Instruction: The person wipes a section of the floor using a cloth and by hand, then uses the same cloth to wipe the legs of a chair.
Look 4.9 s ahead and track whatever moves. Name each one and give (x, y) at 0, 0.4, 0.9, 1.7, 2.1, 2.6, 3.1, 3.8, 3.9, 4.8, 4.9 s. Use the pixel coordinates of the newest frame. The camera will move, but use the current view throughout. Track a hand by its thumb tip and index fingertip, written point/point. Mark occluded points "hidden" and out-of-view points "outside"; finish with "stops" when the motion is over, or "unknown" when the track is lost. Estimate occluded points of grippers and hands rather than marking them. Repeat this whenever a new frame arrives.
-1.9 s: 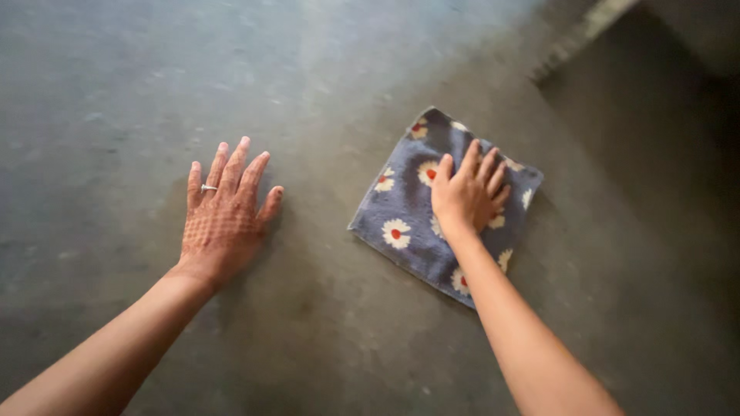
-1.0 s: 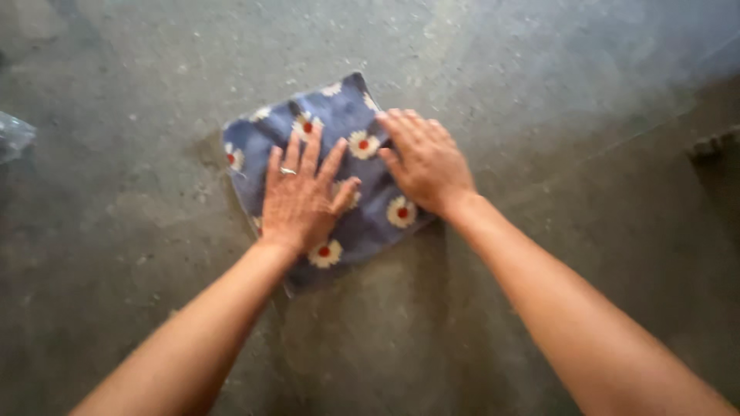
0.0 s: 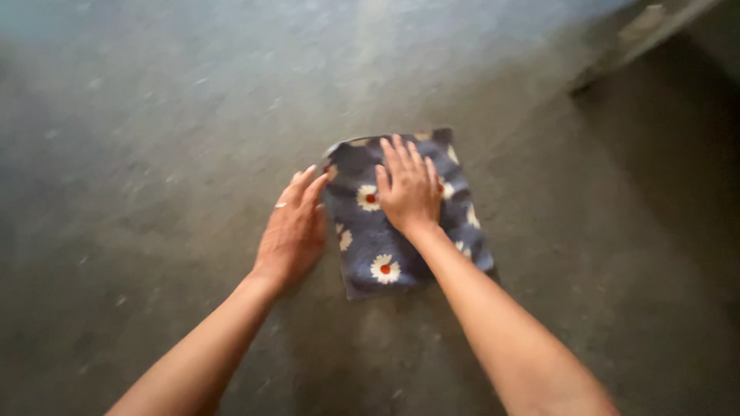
blue cloth with daisy pattern: (407, 215) (476, 255) (536, 253) (367, 218) (339, 230) (300, 202) (289, 212) (230, 190) (229, 193) (320, 241) (314, 233)
left hand: (320, 208)/(319, 174) (388, 205)/(395, 173) (425, 219)/(426, 179) (354, 189)/(338, 151) (367, 234)/(343, 186) (315, 201)/(293, 162) (302, 212)/(283, 172) (268, 193)/(223, 164) (268, 196)/(218, 166) (324, 257)/(332, 213) (315, 236)/(314, 192)
right hand: (379, 168)/(387, 139) (433, 236)/(437, 198) (510, 224)/(517, 195) (338, 195)/(337, 158) (402, 168)/(412, 132) (403, 179)/(410, 156) stops

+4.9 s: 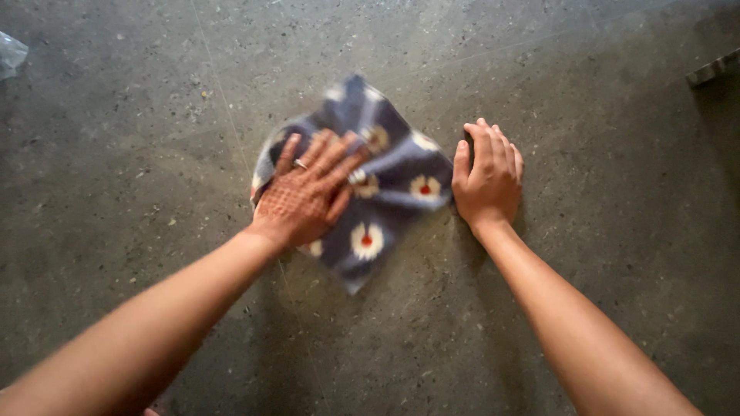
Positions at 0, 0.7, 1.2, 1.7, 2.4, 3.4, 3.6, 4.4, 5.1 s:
blue cloth with daisy pattern: (350, 185) (358, 199) (358, 205) (336, 168) (357, 183) outside hidden hidden outside
left hand: (350, 188)/(359, 141) (363, 207)/(366, 153) (362, 227)/(379, 176) (352, 184)/(327, 132) (317, 186)/(326, 150) outside unknown
right hand: (463, 145)/(471, 127) (464, 146)/(471, 128) (461, 146)/(468, 127) (459, 143)/(466, 127) (320, 224)/(322, 170) outside unknown

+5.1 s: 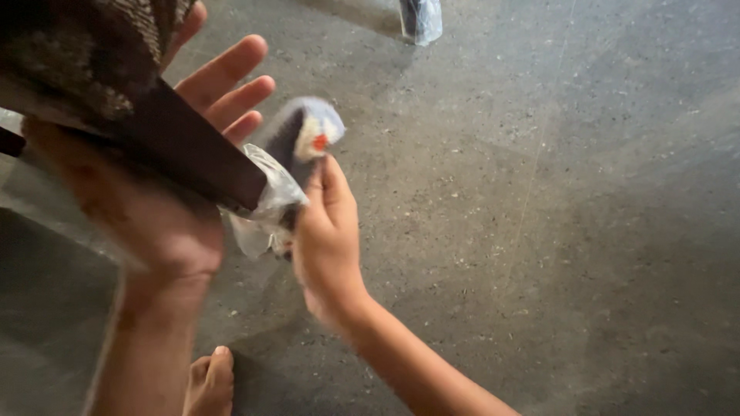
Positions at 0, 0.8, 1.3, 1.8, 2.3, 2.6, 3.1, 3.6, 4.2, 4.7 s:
blue cloth with daisy pattern: (303, 156) (262, 145) (340, 209) (315, 186) (294, 169) (329, 207) (274, 160) (319, 242) (318, 251) (283, 179)
left hand: (26, 140)/(172, 56) (112, 168)/(178, 117) (86, 167)/(178, 118) (83, 177)/(181, 126) (89, 191)/(187, 133) (87, 195)/(186, 135) (75, 192)/(183, 128) (76, 191)/(191, 127) (87, 185)/(189, 124) (95, 193)/(190, 119)
right hand: (314, 171)/(291, 157) (287, 204)/(256, 187) (336, 216)/(317, 212) (316, 220)/(303, 216) (292, 203)/(288, 185) (328, 222)/(320, 211) (289, 204)/(286, 175) (331, 222)/(312, 216) (338, 231)/(316, 220) (295, 195)/(277, 176)

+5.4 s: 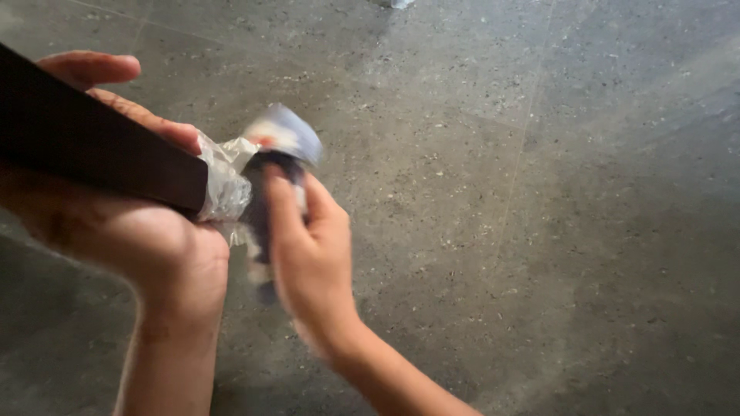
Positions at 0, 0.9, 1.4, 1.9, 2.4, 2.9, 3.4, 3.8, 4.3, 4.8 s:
blue cloth with daisy pattern: (277, 173) (240, 130) (268, 209) (266, 184) (419, 116) (531, 191) (632, 187) (632, 195) (590, 175) (584, 155)
left hand: (4, 186)/(124, 103) (14, 175)/(77, 102) outside/(104, 98) outside/(69, 66) (410, 171)/(412, 117) (559, 127)/(526, 124) (674, 127)/(656, 133) (666, 127)/(649, 129) (628, 203)/(649, 159) (620, 175)/(632, 135)
right hand: (282, 180)/(257, 185) (250, 169)/(224, 192) (274, 190)/(254, 216) (257, 204)/(246, 206) (408, 134)/(391, 114) (586, 120)/(549, 122) (682, 172)/(695, 155) (700, 192)/(684, 188) (715, 225)/outside (719, 231)/outside

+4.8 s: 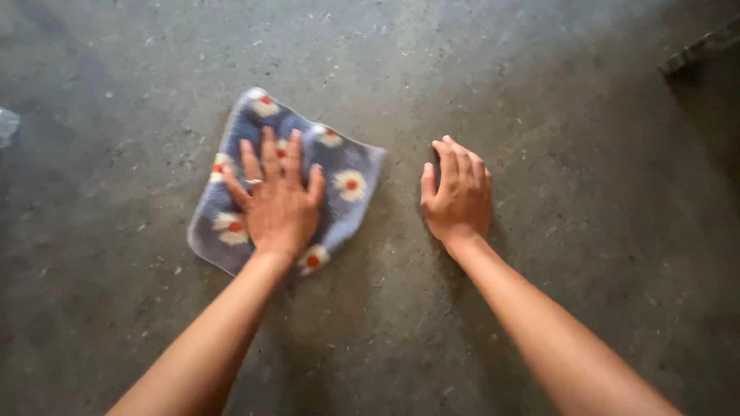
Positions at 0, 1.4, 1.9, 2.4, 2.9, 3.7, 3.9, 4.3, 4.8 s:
blue cloth with daisy pattern: (283, 185) (312, 244) (299, 207) (354, 235) (377, 195) (296, 307) (354, 235) (444, 173) (314, 237)
left hand: (326, 178)/(305, 138) (343, 249)/(347, 205) (334, 197)/(314, 157) (306, 206)/(295, 167) (201, 211)/(169, 176) (205, 211)/(180, 175) (207, 210)/(182, 175) stops
right hand: (428, 167)/(438, 144) (428, 166)/(435, 142) (428, 169)/(436, 145) (395, 175)/(391, 157) (318, 209)/(312, 165) (245, 341)/(228, 289) (306, 261)/(295, 235) (415, 134)/(451, 123) (272, 270)/(260, 226)

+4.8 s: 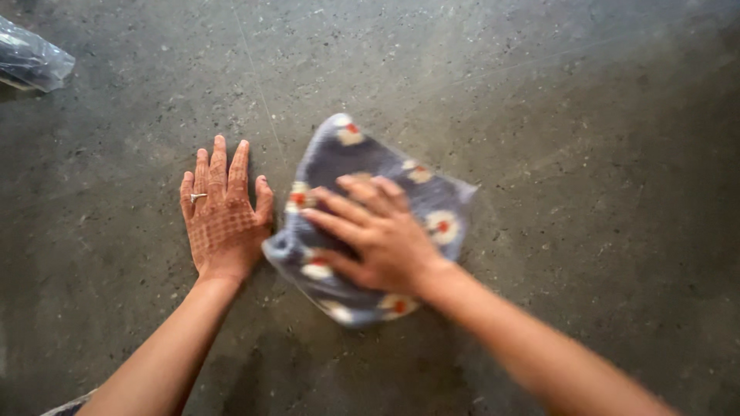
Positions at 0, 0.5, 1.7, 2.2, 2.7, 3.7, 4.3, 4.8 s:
blue cloth with daisy pattern: (368, 222) (535, 156) (369, 248) (218, 132) (370, 225) (288, 153) (360, 240) (251, 164)
left hand: (261, 184)/(240, 144) (259, 181)/(236, 142) (383, 275)/(414, 242) (263, 132)/(256, 91) (397, 270)/(425, 232) (355, 205)/(343, 140) (401, 301)/(416, 242) (329, 174)/(311, 126)
right hand: (323, 252)/(314, 205) (507, 127)/(540, 108) (444, 150)/(459, 122) (444, 148)/(459, 120) (445, 148)/(458, 119) (446, 149)/(458, 120) (448, 151)/(460, 121) (454, 152)/(467, 122)

